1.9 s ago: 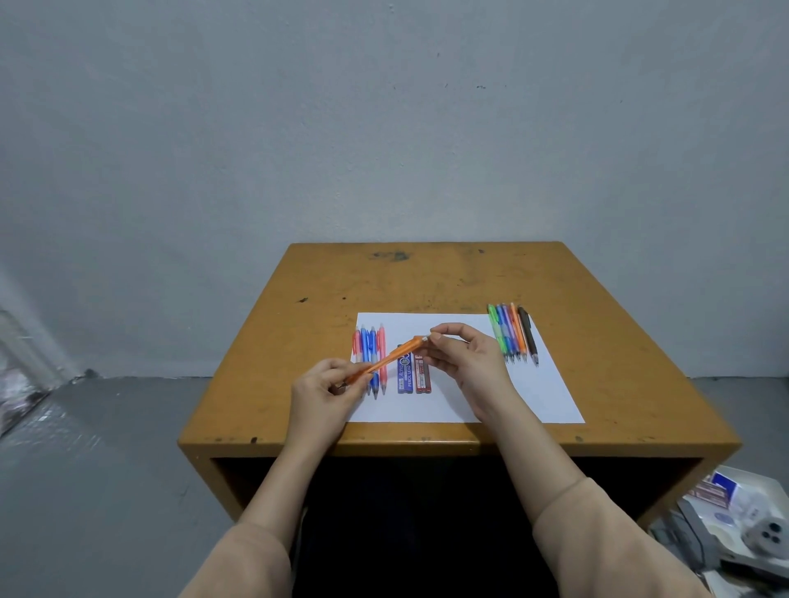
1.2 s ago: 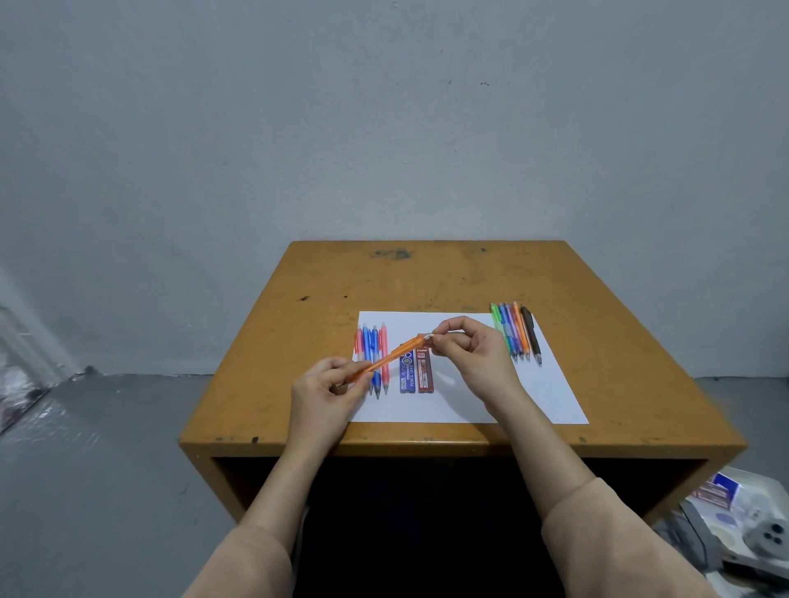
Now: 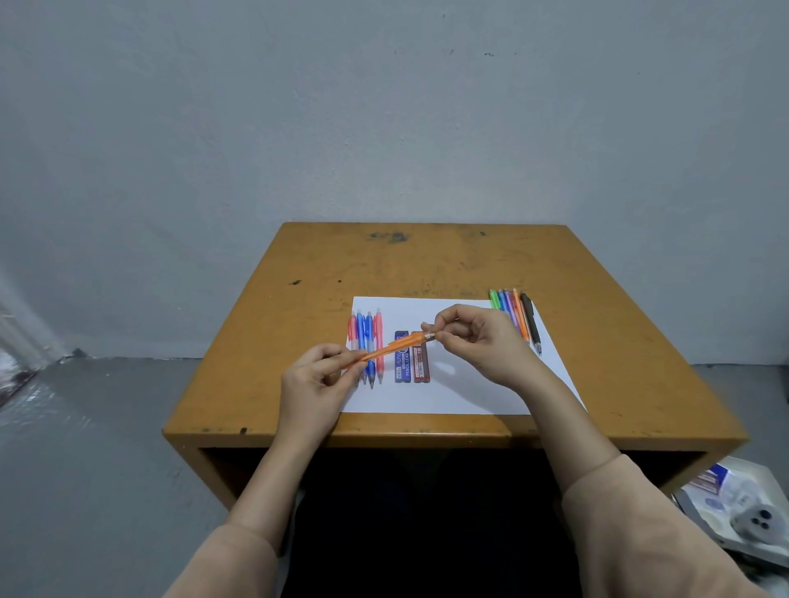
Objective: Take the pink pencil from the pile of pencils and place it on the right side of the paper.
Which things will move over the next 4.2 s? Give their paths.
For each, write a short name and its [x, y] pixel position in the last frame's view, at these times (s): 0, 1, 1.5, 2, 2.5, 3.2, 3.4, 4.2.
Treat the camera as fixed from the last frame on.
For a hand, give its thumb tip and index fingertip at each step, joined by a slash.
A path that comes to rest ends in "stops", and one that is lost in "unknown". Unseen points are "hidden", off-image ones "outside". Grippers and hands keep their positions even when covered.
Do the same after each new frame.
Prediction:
orange mechanical pencil: [386, 350] [376, 345] [369, 339] [373, 344] [374, 346] [374, 344] [372, 345] [391, 341]
small clear cap of orange pencil: hidden [436, 331] [436, 330] [431, 319] [419, 316] [417, 313] [413, 316] [437, 309]
right hand: [438, 333]/[433, 334] [441, 324]/[433, 310] [443, 333]/[438, 317] [439, 321]/[432, 312] [426, 316]/[419, 304] [424, 311]/[417, 298] [420, 313]/[411, 305] [420, 314]/[404, 310]

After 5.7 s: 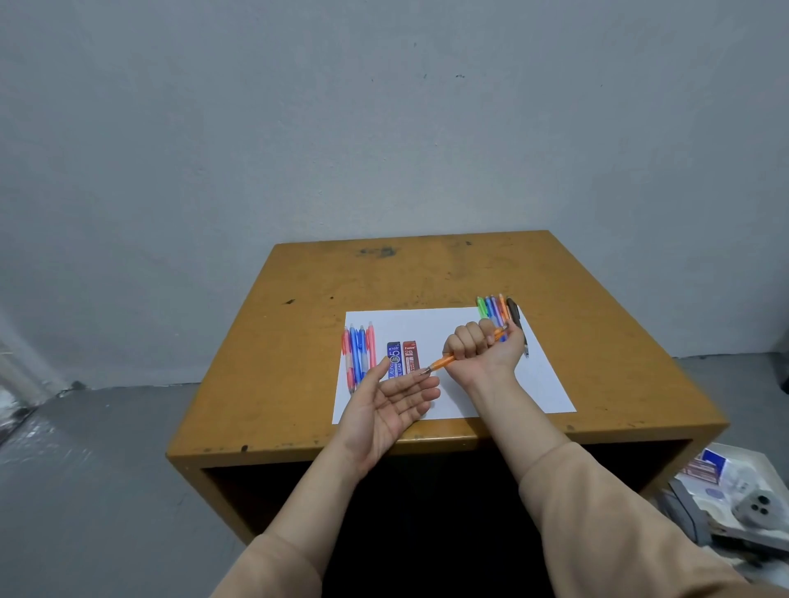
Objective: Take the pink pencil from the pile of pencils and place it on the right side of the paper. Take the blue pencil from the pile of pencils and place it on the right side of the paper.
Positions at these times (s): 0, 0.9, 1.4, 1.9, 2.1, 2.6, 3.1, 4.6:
orange mechanical pencil: [466, 350] [465, 335] [444, 316] [471, 315] [484, 314] [485, 323] stops
left hand: [391, 357]/[430, 376] [431, 366]/[433, 356] [427, 348]/[420, 330] [378, 357]/[370, 342] [332, 357]/[324, 345] [334, 363]/[316, 345] stops
right hand: [504, 320]/[490, 341] [502, 286]/[485, 323] [459, 288]/[465, 267] [471, 288]/[476, 264] [475, 288]/[475, 268] [471, 295]/[472, 289] [472, 300]/[474, 292] [363, 346]/[371, 314]

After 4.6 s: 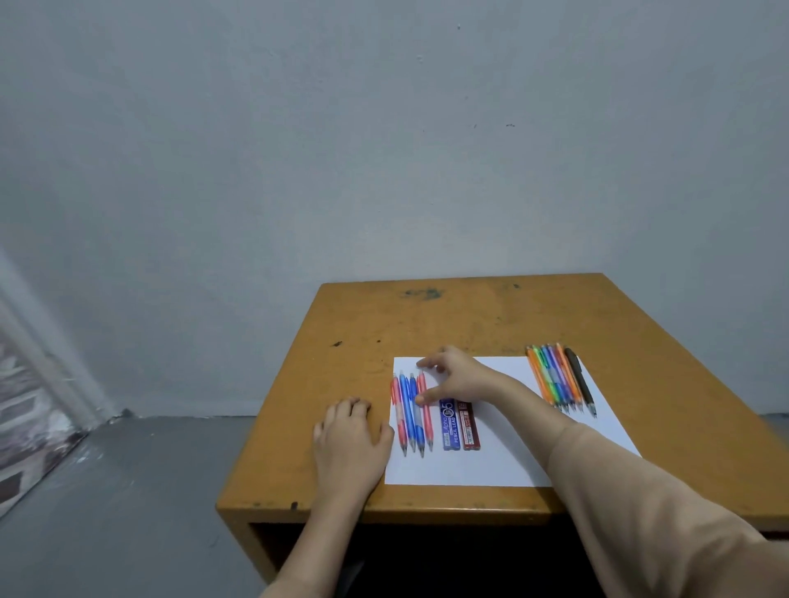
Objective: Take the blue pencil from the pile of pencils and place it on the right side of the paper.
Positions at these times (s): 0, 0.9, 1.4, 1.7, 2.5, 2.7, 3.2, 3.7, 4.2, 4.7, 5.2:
pink mechanical pencil: [425, 411] [435, 399] [473, 415] [503, 406] [471, 409] [469, 410] [468, 411] [456, 405] stops
small clear cap of pink pencil: hidden [434, 345] [486, 354] [526, 359] [510, 386] [510, 389] [509, 392] [523, 386] [504, 378] [487, 400] [486, 405]
left hand: [386, 410]/[368, 390] [385, 411]/[368, 392] [389, 413]/[381, 399] [435, 415]/[426, 399] [437, 425]/[434, 408] [433, 422]/[432, 408] [428, 420]/[433, 409] [424, 417]/[423, 405] stops
right hand: [414, 397]/[420, 361] [427, 377]/[428, 345] [466, 383]/[477, 349] [496, 381]/[517, 351] [513, 389]/[510, 376] [514, 394]/[511, 380] [512, 393]/[504, 385] [528, 386]/[519, 382] [505, 373]/[503, 373] [491, 391]/[489, 389] [489, 397]/[491, 391]

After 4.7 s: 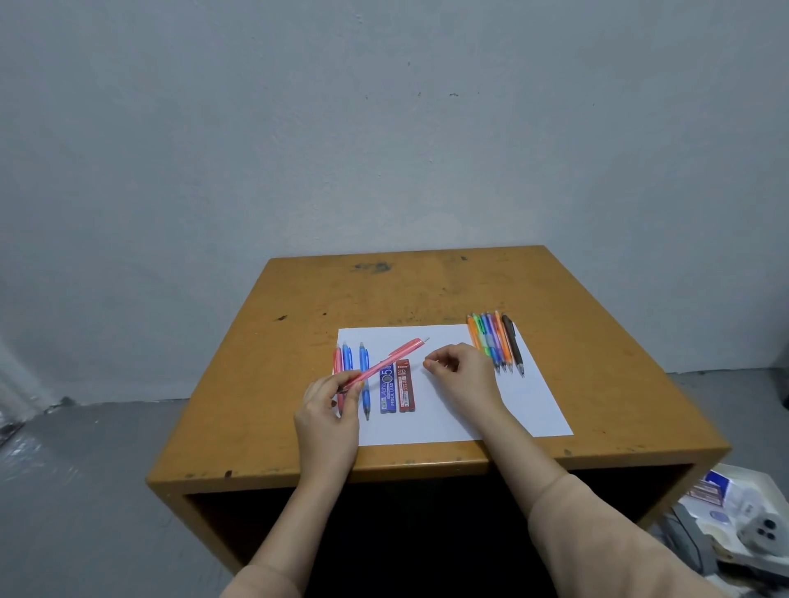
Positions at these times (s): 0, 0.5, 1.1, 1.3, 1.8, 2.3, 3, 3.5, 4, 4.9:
pink mechanical pencil: [382, 364] [381, 367] [383, 371] [385, 372] [383, 371] [382, 371] [383, 368] [385, 366] [398, 359] [447, 389]
small white pencil eraser: [427, 339] [428, 341] [434, 347] [434, 350] [450, 344] [432, 366] hidden hidden hidden hidden
left hand: [358, 381]/[353, 369] [359, 381]/[354, 371] [360, 382]/[360, 372] [362, 384]/[362, 374] [357, 382]/[358, 373] [357, 382]/[358, 373] [358, 382]/[356, 371] [363, 383]/[360, 369] [374, 386]/[367, 366] [316, 382]/[305, 365]
right hand: [428, 356]/[427, 355] [427, 362]/[430, 356] [441, 345]/[438, 337] [439, 345]/[437, 340] [457, 339]/[452, 337] [435, 358]/[436, 359] [440, 340]/[436, 323] [405, 340]/[426, 322] [416, 330]/[433, 314] [445, 352]/[445, 332]

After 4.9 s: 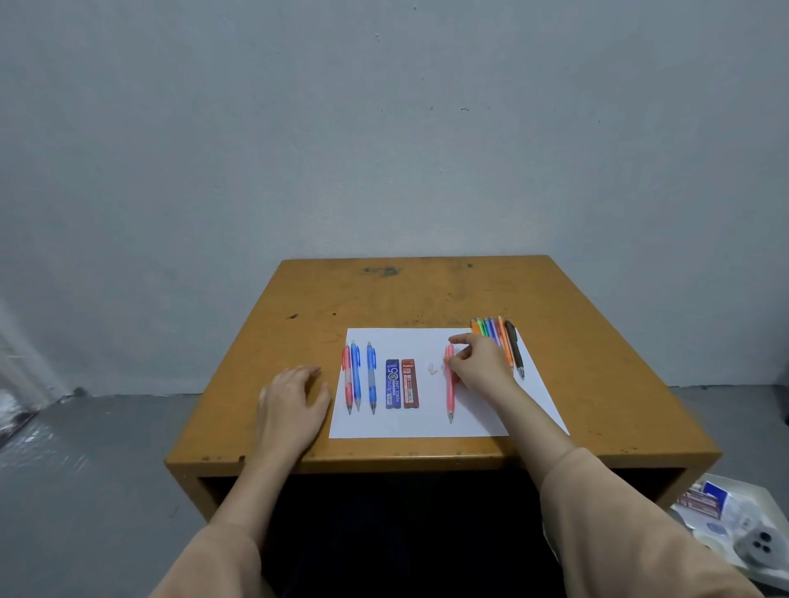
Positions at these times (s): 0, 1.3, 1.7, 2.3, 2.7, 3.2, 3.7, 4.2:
blue lead refill case: [393, 383] [393, 383] [393, 383] [392, 377] [391, 377] [407, 371] [409, 394] [407, 394]
left hand: [325, 377]/[316, 361] [329, 380]/[314, 363] [328, 380]/[314, 364] [328, 380]/[314, 364] [325, 380]/[312, 366] [352, 379]/[346, 364] [413, 406]/[396, 379] [404, 405]/[397, 378]
right hand: [449, 353]/[450, 334] [443, 343]/[441, 332] [389, 381]/[393, 341] [381, 397]/[381, 338] [381, 393]/[377, 344] [411, 361]/[412, 334] [419, 385]/[421, 358] [431, 384]/[427, 364]

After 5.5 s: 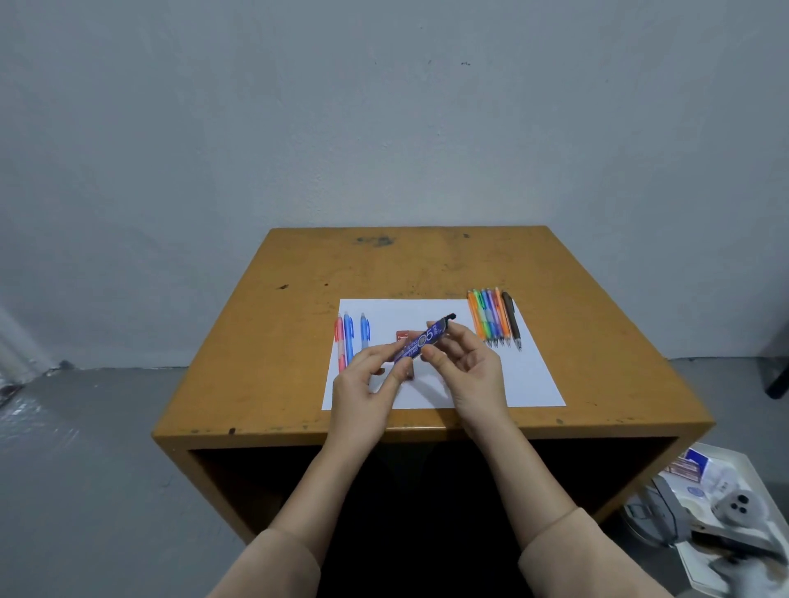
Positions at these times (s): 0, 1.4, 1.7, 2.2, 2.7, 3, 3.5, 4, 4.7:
blue lead refill case: [422, 340] [427, 339] [430, 339] [431, 340] [433, 336] stops
left hand: [405, 357]/[404, 338] [366, 343]/[401, 351] [366, 343]/[403, 349] [368, 341]/[403, 347] [403, 350]/[407, 348] [403, 351]/[405, 352] [405, 355]/[406, 352] [406, 353]/[406, 354] [400, 347]/[402, 348]
right hand: [423, 349]/[428, 323] [440, 348]/[421, 312] [440, 350]/[422, 314] [441, 356]/[420, 324] [447, 353]/[426, 320] [451, 346]/[426, 319] [448, 350]/[425, 320] [448, 350]/[426, 318] [456, 348]/[430, 315]

